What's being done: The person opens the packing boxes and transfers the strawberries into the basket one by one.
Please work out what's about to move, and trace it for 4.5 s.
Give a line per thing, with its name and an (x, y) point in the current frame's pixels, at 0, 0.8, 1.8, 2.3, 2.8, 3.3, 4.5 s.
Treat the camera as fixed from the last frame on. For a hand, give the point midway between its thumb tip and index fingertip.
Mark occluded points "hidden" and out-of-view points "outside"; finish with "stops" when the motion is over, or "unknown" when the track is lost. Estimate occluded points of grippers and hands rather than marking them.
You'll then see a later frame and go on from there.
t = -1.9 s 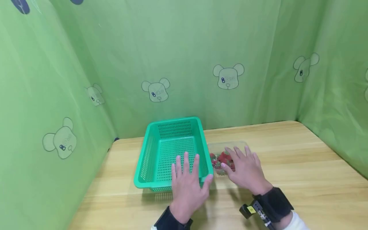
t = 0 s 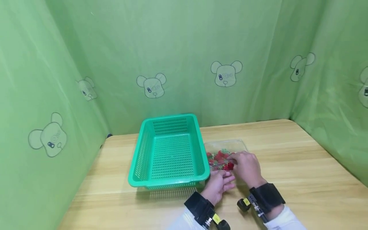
green plastic basket: (169, 152) (169, 152) (169, 152) (169, 152) (173, 152) (177, 152) (177, 152)
left hand: (236, 170) (240, 176) (217, 185) (140, 158) (147, 165) (152, 164) (152, 163)
right hand: (240, 160) (252, 138) (243, 152) (237, 164) (235, 169) (235, 167) (238, 161)

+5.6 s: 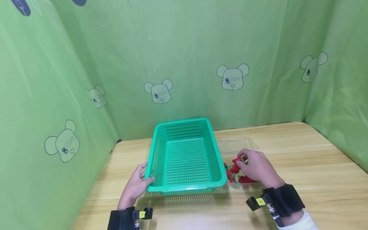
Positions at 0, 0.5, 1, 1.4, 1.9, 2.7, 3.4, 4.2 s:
red strawberry: (237, 160) (236, 156) (231, 152) (223, 154) (217, 155) (204, 176) stops
right hand: (244, 159) (243, 155) (239, 151) (232, 153) (225, 155) (228, 153) (235, 158) (237, 170)

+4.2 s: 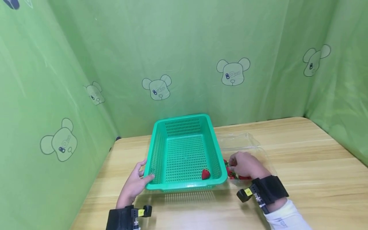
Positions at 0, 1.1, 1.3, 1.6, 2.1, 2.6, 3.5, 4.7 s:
red strawberry: hidden (230, 167) (230, 167) (230, 165) (231, 163) (230, 162) (231, 161) (232, 158)
right hand: (237, 167) (236, 170) (236, 169) (236, 167) (237, 165) (237, 163) (237, 161) (237, 158)

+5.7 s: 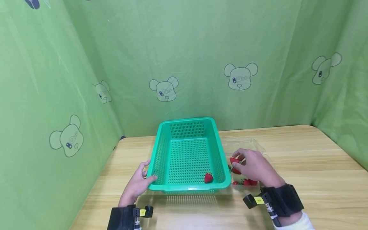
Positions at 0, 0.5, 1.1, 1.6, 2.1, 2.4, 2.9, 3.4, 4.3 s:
red strawberry: (235, 160) (233, 159) (229, 159) (225, 161) (221, 161) (219, 162) (218, 163) (207, 183) (207, 183)
right hand: (240, 161) (239, 160) (235, 160) (231, 162) (227, 163) (226, 163) (226, 163) (230, 160) (240, 160)

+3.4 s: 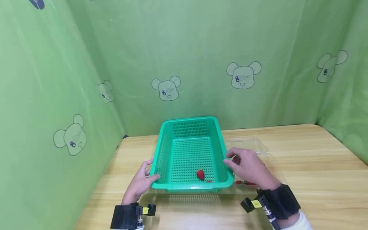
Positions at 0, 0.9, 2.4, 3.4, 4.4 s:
right hand: (233, 159) (243, 159) (244, 169) (245, 168) (243, 164)

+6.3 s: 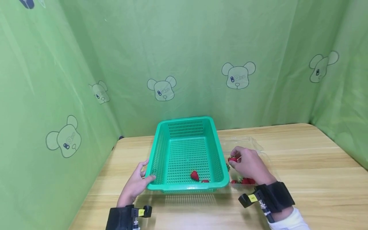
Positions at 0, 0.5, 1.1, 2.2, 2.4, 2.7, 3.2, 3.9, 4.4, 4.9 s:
red strawberry: (233, 160) (233, 158) (232, 158) (228, 158) (227, 157) (225, 157) (222, 159) (219, 161) (217, 164) (207, 167)
right hand: (238, 159) (238, 159) (238, 158) (234, 157) (233, 157) (231, 158) (229, 160) (225, 161) (225, 161) (234, 157)

